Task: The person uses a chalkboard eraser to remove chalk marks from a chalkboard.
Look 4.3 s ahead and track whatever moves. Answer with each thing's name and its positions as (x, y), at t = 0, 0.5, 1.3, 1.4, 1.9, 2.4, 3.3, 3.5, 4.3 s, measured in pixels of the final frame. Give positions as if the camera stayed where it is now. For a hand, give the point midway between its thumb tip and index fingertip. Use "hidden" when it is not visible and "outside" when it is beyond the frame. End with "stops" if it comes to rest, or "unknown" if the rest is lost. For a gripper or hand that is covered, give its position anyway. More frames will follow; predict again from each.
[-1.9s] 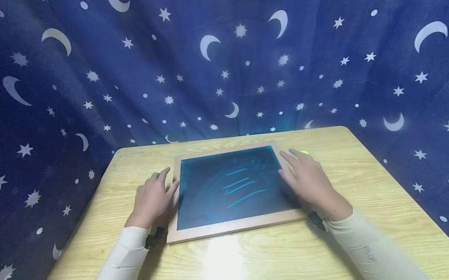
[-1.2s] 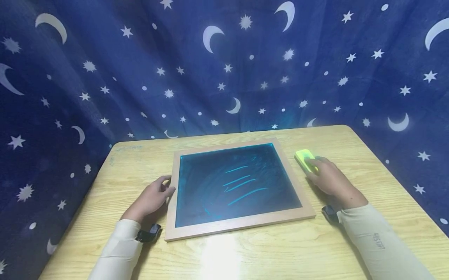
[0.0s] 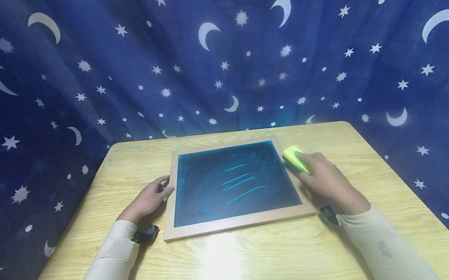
yellow chalkboard eraser: (297, 159) (282, 172) (281, 179) (281, 179) (279, 181) (266, 191) (253, 204) (255, 200) (273, 179)
right hand: (301, 162) (288, 176) (288, 183) (288, 184) (285, 186) (273, 197) (259, 208) (261, 204) (279, 185)

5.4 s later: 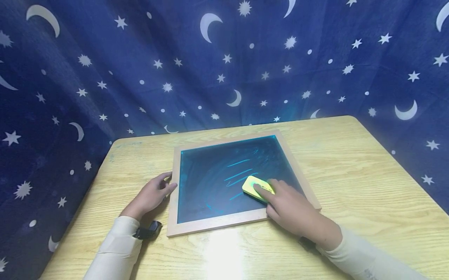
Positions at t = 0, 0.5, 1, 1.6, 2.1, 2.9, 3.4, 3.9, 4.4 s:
yellow chalkboard eraser: (258, 189) (249, 201) (249, 200) (255, 191) (272, 178) (261, 184) (242, 194) (236, 200) (237, 200)
right hand: (264, 195) (254, 206) (254, 205) (261, 197) (277, 186) (267, 190) (247, 201) (239, 206) (241, 204)

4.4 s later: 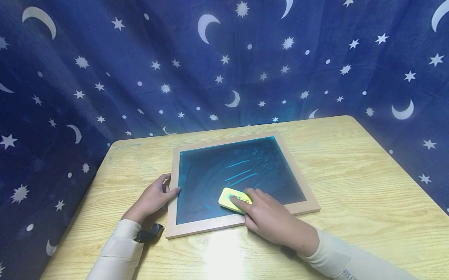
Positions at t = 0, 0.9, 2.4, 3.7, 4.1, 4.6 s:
yellow chalkboard eraser: (236, 201) (260, 179) (253, 179) (224, 204) (233, 193) (250, 179)
right hand: (240, 205) (265, 185) (258, 186) (228, 208) (238, 198) (255, 185)

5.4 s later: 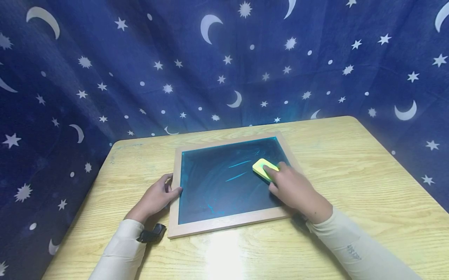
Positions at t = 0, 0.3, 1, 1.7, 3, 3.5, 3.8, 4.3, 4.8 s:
yellow chalkboard eraser: (267, 170) (269, 168) (258, 178) (238, 198) (261, 169) (257, 172) (248, 176) (231, 194) (244, 181)
right hand: (271, 176) (274, 174) (263, 185) (243, 203) (265, 177) (263, 179) (255, 184) (240, 203) (250, 190)

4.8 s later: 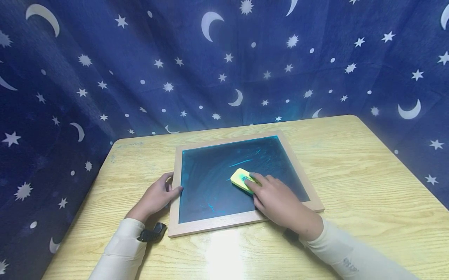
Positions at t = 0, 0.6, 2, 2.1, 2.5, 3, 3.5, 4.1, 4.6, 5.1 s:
yellow chalkboard eraser: (245, 180) (260, 170) (228, 199) (228, 198) (241, 180) (256, 169) (244, 176) (222, 203) (230, 193) (248, 175)
right hand: (251, 190) (265, 177) (235, 207) (236, 205) (248, 188) (261, 177) (250, 185) (228, 212) (236, 201) (255, 183)

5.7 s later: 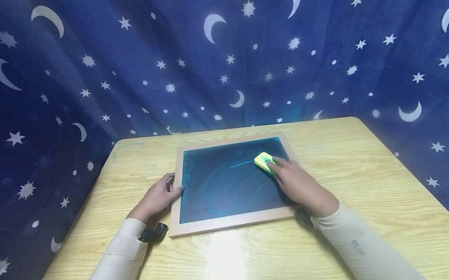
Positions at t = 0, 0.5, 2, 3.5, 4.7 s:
yellow chalkboard eraser: (267, 163) (267, 160) (239, 180) (250, 166) (236, 176)
right hand: (272, 169) (272, 166) (243, 187) (255, 172) (241, 183)

